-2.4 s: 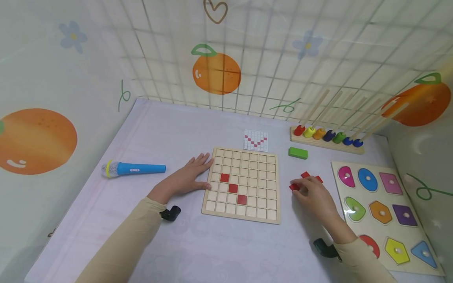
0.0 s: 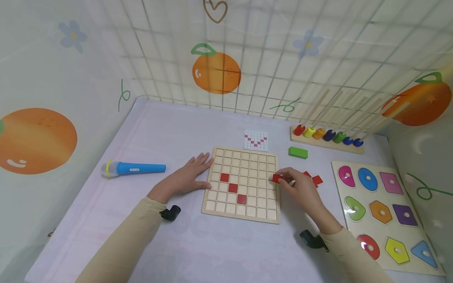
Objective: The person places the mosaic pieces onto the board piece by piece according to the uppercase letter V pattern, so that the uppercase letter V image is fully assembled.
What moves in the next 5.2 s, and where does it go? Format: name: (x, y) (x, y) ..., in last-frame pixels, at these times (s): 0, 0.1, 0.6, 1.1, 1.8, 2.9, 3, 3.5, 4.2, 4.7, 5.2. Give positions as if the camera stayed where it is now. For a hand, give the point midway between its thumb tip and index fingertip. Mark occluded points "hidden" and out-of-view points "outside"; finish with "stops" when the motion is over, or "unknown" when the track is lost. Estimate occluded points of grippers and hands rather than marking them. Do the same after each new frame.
red square mosaic tile: (277, 178) (275, 178) (263, 175) (253, 174) (233, 170) (218, 168) stops
right hand: (275, 178) (273, 177) (261, 175) (251, 173) (231, 169) (217, 167) (217, 167) (216, 168) (215, 168) (216, 167) (221, 167)

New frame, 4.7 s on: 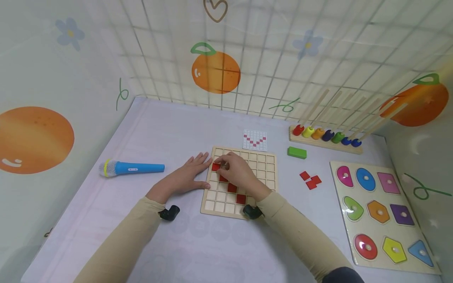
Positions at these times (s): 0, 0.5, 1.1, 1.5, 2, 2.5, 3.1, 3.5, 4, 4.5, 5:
right hand: (215, 167) (221, 166) (230, 171) (239, 174) (256, 176) (276, 175) (294, 173) (300, 174) stops

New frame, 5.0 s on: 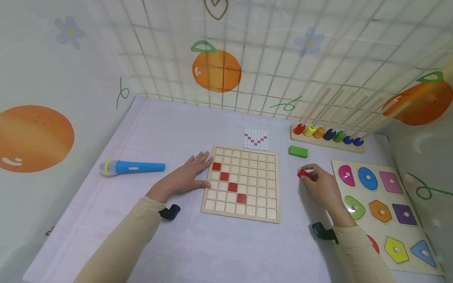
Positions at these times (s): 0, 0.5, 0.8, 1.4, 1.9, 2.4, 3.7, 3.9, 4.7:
red square mosaic tile: (302, 173) (295, 174) (291, 176) (284, 180) (276, 183) (266, 187) (252, 189) stops
right hand: (300, 174) (294, 174) (292, 174) (284, 178) (275, 182) (265, 187) (251, 191) stops

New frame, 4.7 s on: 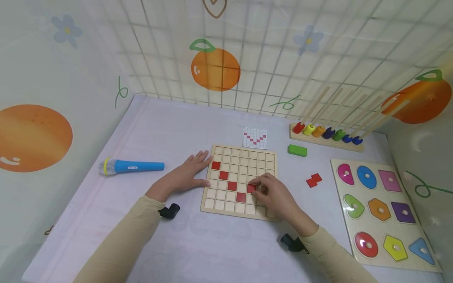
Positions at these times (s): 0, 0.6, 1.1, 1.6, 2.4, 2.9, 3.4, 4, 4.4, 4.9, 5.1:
red square mosaic tile: (311, 182) (311, 182) (311, 182) (311, 182) (311, 181) (301, 182) (294, 183) (293, 182) (291, 180) (287, 179) (283, 179)
right hand: (249, 189) (257, 187) (272, 184) (294, 181) (308, 181) (299, 182) (292, 184) (292, 181) (290, 178) (286, 177) (283, 177)

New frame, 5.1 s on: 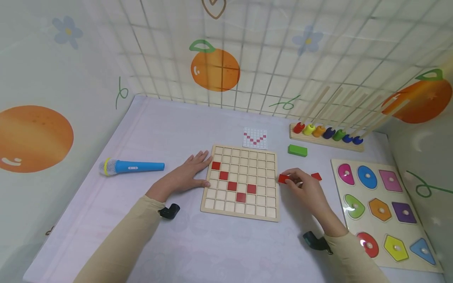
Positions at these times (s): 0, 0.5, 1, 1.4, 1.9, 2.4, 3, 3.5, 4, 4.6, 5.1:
red square mosaic tile: (283, 179) (273, 179) (267, 181) (262, 181) stops
right hand: (283, 177) (273, 178) (265, 180) (261, 181) (259, 182) (259, 182) (259, 181) (264, 180) (274, 179) (299, 174) (310, 175)

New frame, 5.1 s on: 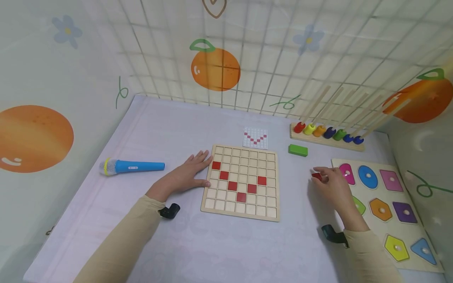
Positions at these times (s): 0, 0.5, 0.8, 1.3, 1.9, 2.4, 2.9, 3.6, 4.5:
red square mosaic tile: (316, 176) (316, 176) (315, 176) (314, 176) (309, 173) (296, 174) (283, 175) (273, 173) (271, 173)
right hand: (311, 175) (313, 176) (313, 176) (312, 177) (307, 173) (296, 174) (284, 174) (273, 172) (269, 174)

